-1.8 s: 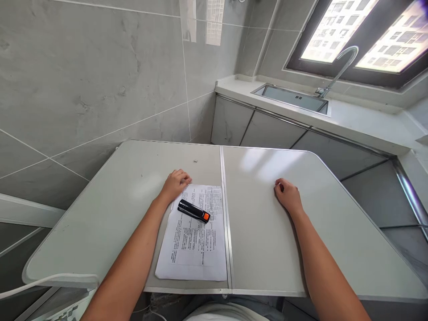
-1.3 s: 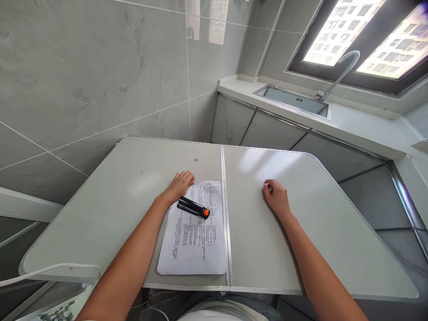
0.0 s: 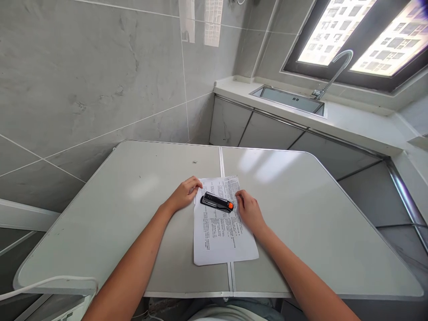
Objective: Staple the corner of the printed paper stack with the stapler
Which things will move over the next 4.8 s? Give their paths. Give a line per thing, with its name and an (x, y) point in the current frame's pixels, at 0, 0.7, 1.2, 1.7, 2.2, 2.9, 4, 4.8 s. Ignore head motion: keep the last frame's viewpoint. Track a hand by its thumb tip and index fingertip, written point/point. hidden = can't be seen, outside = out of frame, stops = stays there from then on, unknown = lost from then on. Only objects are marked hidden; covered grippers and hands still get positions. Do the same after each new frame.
black stapler with orange button: (217, 202) (222, 200) (226, 192) (227, 193) (231, 191) (232, 188) (232, 192) (232, 192)
left hand: (196, 188)/(202, 190) (212, 202)/(214, 193) (213, 200)/(214, 194) (212, 200)/(213, 195) (212, 189)/(210, 176) (200, 182)/(204, 176) (219, 207)/(227, 193) (198, 173)/(202, 170)
right hand: (239, 197)/(236, 199) (227, 206)/(224, 198) (232, 193)/(229, 185) (245, 187)/(240, 195) (232, 193)/(231, 188) (239, 192)/(235, 187) (223, 209)/(213, 209) (259, 172)/(257, 172)

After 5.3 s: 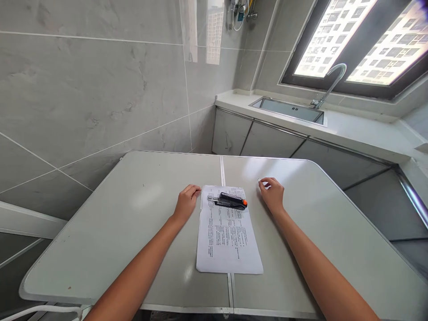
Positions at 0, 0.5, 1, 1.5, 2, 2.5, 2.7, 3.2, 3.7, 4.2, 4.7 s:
black stapler with orange button: (231, 202) (230, 201) (231, 201) (229, 200) (230, 205) (261, 204) (256, 207) (253, 205) (251, 205) (241, 196) (242, 214)
printed paper stack: (227, 228) (227, 228) (227, 228) (227, 228) (227, 228) (226, 221) (226, 221) (223, 221) (223, 221) (223, 221) (247, 229)
left hand: (201, 191)/(203, 192) (212, 199)/(217, 200) (212, 199)/(217, 203) (206, 198)/(210, 202) (214, 201)/(215, 200) (218, 213)/(220, 200) (217, 212)/(220, 201) (217, 214)/(220, 202) (216, 213)/(219, 201) (211, 199)/(211, 192) (178, 178)/(181, 185)
right hand: (262, 182)/(260, 183) (245, 197)/(243, 198) (246, 197)/(243, 196) (236, 203)/(233, 196) (237, 206)/(234, 200) (263, 206)/(260, 201) (257, 210)/(249, 198) (256, 206)/(243, 201) (253, 209)/(240, 202) (243, 201)/(240, 187) (248, 217)/(242, 203)

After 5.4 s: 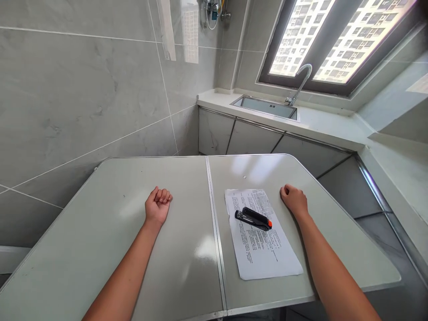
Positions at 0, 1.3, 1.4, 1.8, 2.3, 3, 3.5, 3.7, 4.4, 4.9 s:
black stapler with orange button: (254, 219) (216, 238) (204, 237) (179, 234) (179, 236) (179, 236) (179, 236) (179, 236) (180, 231) (198, 225)
printed paper stack: (259, 233) (219, 254) (208, 255) (181, 252) (181, 252) (181, 252) (181, 252) (181, 252) (184, 248) (198, 239)
left hand: (160, 187)/(155, 201) (160, 186)/(155, 200) (157, 186)/(152, 200) (146, 185)/(142, 198) (143, 185)/(140, 199) (144, 186)/(140, 201) (164, 189)/(161, 204) (180, 198)/(180, 199) (178, 195)/(178, 196) (179, 196)/(182, 196)
right hand: (283, 189)/(286, 195) (207, 225)/(198, 214) (198, 225)/(189, 213) (174, 223)/(169, 211) (245, 178)/(240, 178) (182, 177)/(179, 177) (236, 184)/(236, 187) (243, 191)/(243, 194) (199, 204)/(202, 193) (218, 204)/(217, 194)

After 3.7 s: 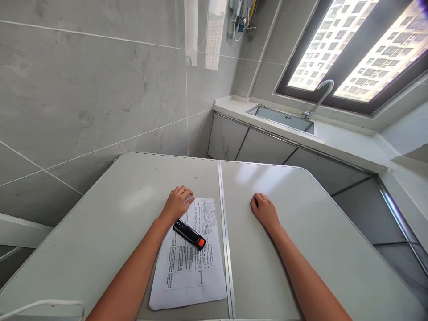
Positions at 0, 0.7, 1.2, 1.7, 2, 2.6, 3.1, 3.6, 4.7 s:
black stapler with orange button: (189, 235) (191, 230) (209, 227) (226, 224) (228, 222) (228, 211) (229, 211) (234, 208) (231, 212)
printed paper stack: (190, 251) (195, 248) (209, 240) (230, 238) (229, 241) stops
left hand: (193, 197)/(192, 199) (191, 195)/(190, 195) (192, 196)/(194, 196) (200, 212)/(208, 212) (209, 220)/(214, 208) (210, 216)/(212, 212) (211, 216)/(211, 213) (205, 199)/(206, 191) (198, 193)/(203, 192)
right hand: (254, 198)/(254, 202) (211, 206)/(214, 195) (229, 209)/(228, 199) (241, 202)/(242, 194) (230, 235)/(231, 221) (235, 213)/(232, 207) (242, 206)/(239, 212) (235, 212)/(232, 206) (228, 216)/(228, 209)

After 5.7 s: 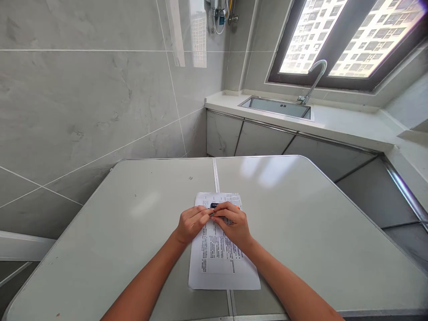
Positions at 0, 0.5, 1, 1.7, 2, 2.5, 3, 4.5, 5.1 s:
black stapler with orange button: (217, 206) (217, 206) (217, 206) (217, 206) (217, 206) (223, 207) (224, 207) (229, 205) (250, 208)
printed paper stack: (222, 241) (222, 241) (222, 241) (222, 241) (222, 241) (222, 241) (222, 241) (222, 241) (217, 224)
small strip of staples: hidden (260, 195) (251, 186) stops
left hand: (211, 217)/(210, 217) (189, 194)/(193, 191) (193, 188)/(197, 187) (191, 197)/(198, 196) (197, 199)/(200, 197) (203, 206)/(204, 204) (204, 213)/(208, 213) (210, 211)/(208, 205) (207, 217)/(209, 203)
right hand: (215, 216)/(213, 219) (255, 192)/(255, 195) (255, 190)/(250, 185) (247, 193)/(242, 192) (247, 194)/(242, 191) (247, 194)/(242, 192) (246, 195)/(241, 193) (228, 211)/(226, 201) (249, 212)/(245, 204)

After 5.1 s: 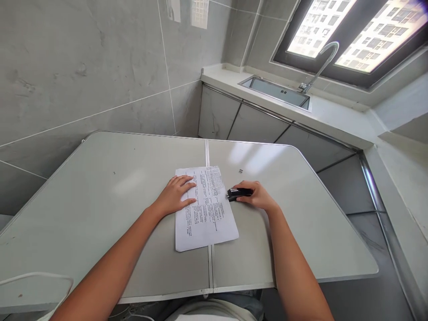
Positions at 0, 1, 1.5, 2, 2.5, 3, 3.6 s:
black stapler with orange button: (240, 193) (233, 191) (232, 191) (231, 191) (231, 191) (238, 185) (195, 198)
left hand: (194, 200)/(197, 186) (195, 201)/(197, 188) (194, 202)/(197, 188) (195, 202)/(196, 189) (194, 203)/(195, 189) (194, 203)/(195, 189) (162, 168)/(159, 184)
right hand: (237, 197)/(233, 189) (232, 193)/(224, 186) (231, 193)/(222, 187) (231, 193)/(221, 188) (231, 193)/(219, 190) (243, 189)/(241, 177) (201, 203)/(194, 194)

